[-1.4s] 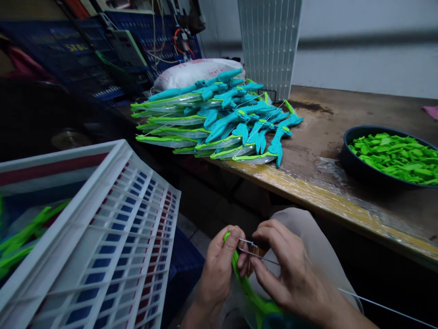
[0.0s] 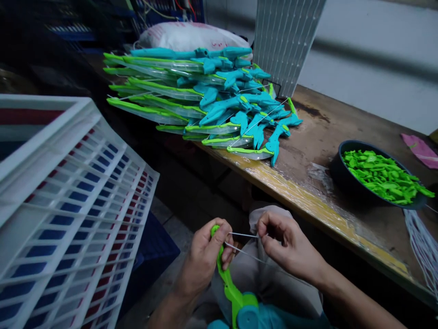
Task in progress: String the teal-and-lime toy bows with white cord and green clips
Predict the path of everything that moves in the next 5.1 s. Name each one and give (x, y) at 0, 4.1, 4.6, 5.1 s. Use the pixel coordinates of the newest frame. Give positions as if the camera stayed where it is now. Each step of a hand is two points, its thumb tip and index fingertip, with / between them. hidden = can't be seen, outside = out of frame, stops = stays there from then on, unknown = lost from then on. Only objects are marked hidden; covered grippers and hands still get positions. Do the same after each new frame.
teal-and-lime toy bow: (250, 313) (294, 140) stops
teal-and-lime toy bow: hidden (255, 194) (249, 187) (250, 178)
left hand: (232, 222)/(230, 242) (251, 197)/(254, 186) (252, 187)/(254, 180) (265, 167)/(260, 154)
right hand: (262, 241)/(261, 241) (356, 157)/(351, 153) (291, 152)/(296, 151) (296, 136)/(300, 136)

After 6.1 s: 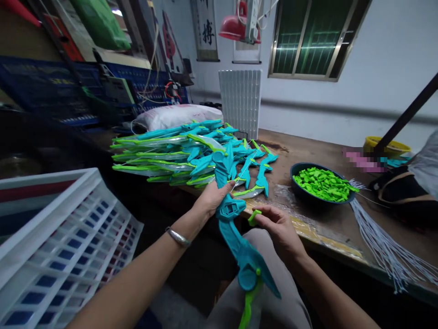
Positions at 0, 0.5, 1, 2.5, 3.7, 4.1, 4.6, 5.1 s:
teal-and-lime toy bow: (229, 210) (243, 217) (247, 218) (222, 195) (238, 233) (240, 246) (244, 248) (247, 247)
small green clip: (253, 218) (247, 223) (254, 221) (216, 197) hidden hidden hidden hidden
small green clip: hidden hidden hidden hidden (237, 224) (241, 246) (243, 254) (246, 252)
left hand: (241, 179)/(231, 190) (251, 199)/(249, 189) (255, 214)/(255, 198) (217, 181)/(220, 182) (219, 208)/(248, 208) (232, 227)/(243, 229) (237, 258)/(250, 233) (248, 253)/(253, 239)
right hand: (254, 215)/(252, 211) (251, 224)/(251, 222) (257, 219)/(259, 217) (304, 182)/(308, 182) (243, 227)/(239, 220) (249, 249)/(241, 239) (251, 259)/(245, 244) (263, 267)/(247, 252)

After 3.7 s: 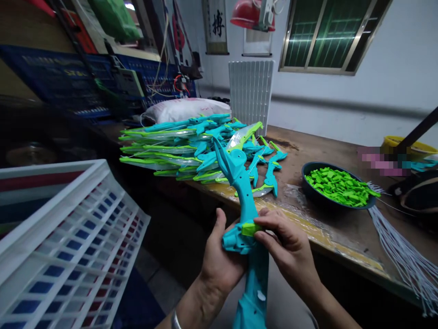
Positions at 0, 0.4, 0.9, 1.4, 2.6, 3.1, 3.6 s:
teal-and-lime toy bow: (248, 238) (251, 255) (255, 256) (258, 254) (261, 252) (250, 263) (240, 273)
small green clip: (249, 229) (253, 255) (254, 263) (257, 260) (259, 252) (249, 265) (239, 278)
left hand: (227, 208)/(259, 211) (243, 233)/(254, 234) (248, 267)/(261, 238) (260, 263)/(265, 245) (258, 250)/(258, 232) unknown
right hand: (256, 233)/(251, 225) (262, 259)/(253, 247) (263, 269)/(257, 252) (278, 280)/(258, 260) (262, 246)/(261, 226) (303, 237)/(301, 237) (379, 243)/(389, 244)

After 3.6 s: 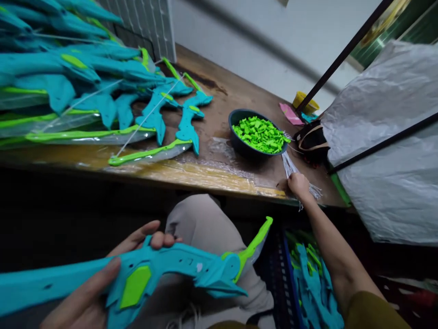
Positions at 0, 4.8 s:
teal-and-lime toy bow: (137, 279) (54, 317)
small green clip: (136, 286) outside

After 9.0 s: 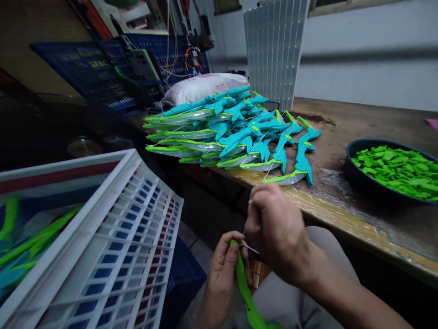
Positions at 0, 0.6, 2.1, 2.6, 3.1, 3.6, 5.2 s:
teal-and-lime toy bow: (255, 313) (254, 316) (258, 324) (257, 326) (260, 328) (264, 328) (263, 166)
white cord: (252, 249) (330, 292) (327, 296) (322, 294) (333, 299) (348, 304) hidden
left hand: (237, 243)/(238, 234) (246, 248)/(249, 257) (248, 248)/(252, 262) (247, 246)/(249, 266) (247, 248)/(250, 263) (250, 243)/(251, 263) (197, 155)/(191, 153)
right hand: (254, 207)/(245, 220) (250, 247)/(251, 260) (254, 251)/(246, 256) (260, 251)/(252, 261) (249, 255)/(246, 259) (270, 256)/(266, 262) unknown

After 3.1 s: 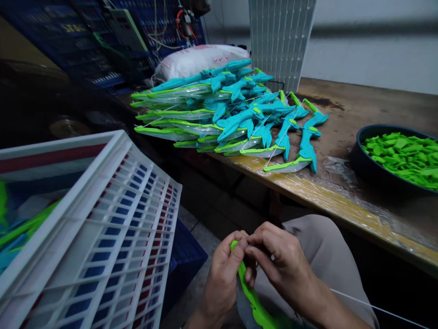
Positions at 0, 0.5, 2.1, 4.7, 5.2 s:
teal-and-lime toy bow: (259, 313) (262, 313) (265, 152) (271, 177) (271, 177)
white cord: (339, 292) (355, 298) hidden hidden hidden
left hand: (247, 238)/(249, 251) (250, 232)/(250, 251) (192, 137)/(184, 134) unknown
right hand: (249, 245)/(246, 248) (271, 246)/(267, 252) unknown

